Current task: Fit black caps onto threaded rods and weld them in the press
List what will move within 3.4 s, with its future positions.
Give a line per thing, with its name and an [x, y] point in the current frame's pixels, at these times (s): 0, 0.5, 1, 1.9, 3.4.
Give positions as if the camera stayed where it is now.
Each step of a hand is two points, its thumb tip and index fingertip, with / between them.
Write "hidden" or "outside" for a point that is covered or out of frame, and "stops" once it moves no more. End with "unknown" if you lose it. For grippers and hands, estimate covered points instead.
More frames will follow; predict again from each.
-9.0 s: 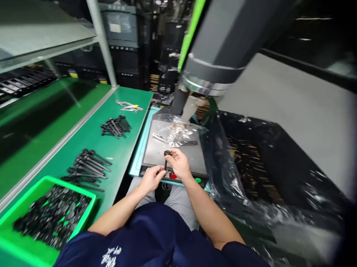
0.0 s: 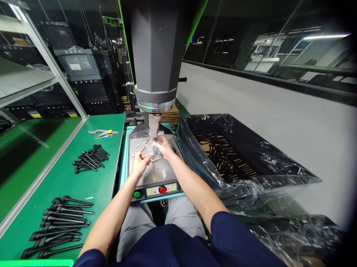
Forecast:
left hand: [152, 155]/[144, 147] [150, 159]/[142, 154] [136, 196]/[126, 188] [135, 194]/[126, 189] [148, 153]/[142, 145]
right hand: [153, 143]/[156, 138] [170, 161]/[171, 157] [188, 186]/[194, 177] [187, 187]/[190, 178] [157, 142]/[157, 139]

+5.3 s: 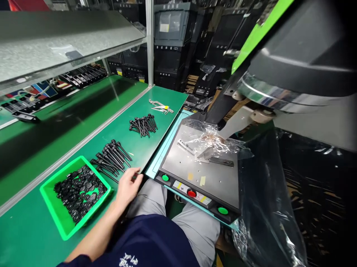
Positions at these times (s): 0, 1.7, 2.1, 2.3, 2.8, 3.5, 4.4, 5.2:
black threaded rod: hidden [242, 253] [185, 197] [187, 199] [185, 210] [230, 190] [214, 152] [210, 144]
black round cap: hidden [189, 183] [182, 190] [185, 192] [188, 202] [236, 180] [221, 140] [218, 137]
left hand: [141, 174]/[141, 169] [193, 192]/[192, 182] [184, 199]/[186, 187] [186, 201]/[188, 189] [187, 210]/[191, 198] [189, 157]/[182, 153] [217, 141]/[204, 123] [212, 140]/[201, 123]

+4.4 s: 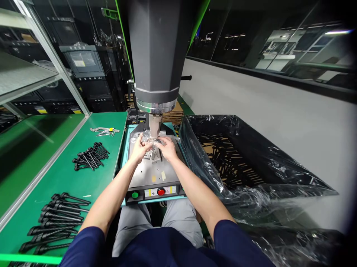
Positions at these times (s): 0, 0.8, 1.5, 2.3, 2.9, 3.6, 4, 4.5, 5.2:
black round cap: [158, 141] [156, 139] [156, 140] [156, 140] hidden hidden hidden [158, 143] [160, 156]
left hand: [154, 144]/[142, 134] [151, 144]/[141, 135] [149, 144]/[141, 139] [135, 192]/[127, 183] [134, 195]/[128, 185] [132, 191]/[125, 184] [146, 155]/[143, 152] [150, 144]/[147, 145] [146, 150]/[143, 151]
right hand: [157, 144]/[157, 139] [153, 140]/[154, 138] [166, 156]/[166, 152] [187, 187]/[194, 177] [188, 188]/[194, 178] [191, 186]/[193, 179] [173, 172]/[173, 168] [159, 148]/[160, 140] [160, 159]/[158, 153]

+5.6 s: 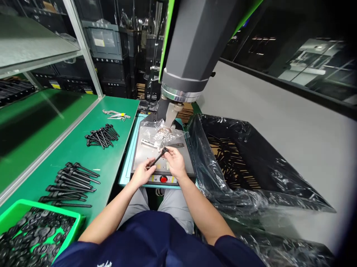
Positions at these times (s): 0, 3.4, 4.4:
black round cap: hidden [130, 171] [159, 166]
left hand: [156, 166]/[155, 160] [133, 174]/[130, 168] [159, 167]/[161, 161]

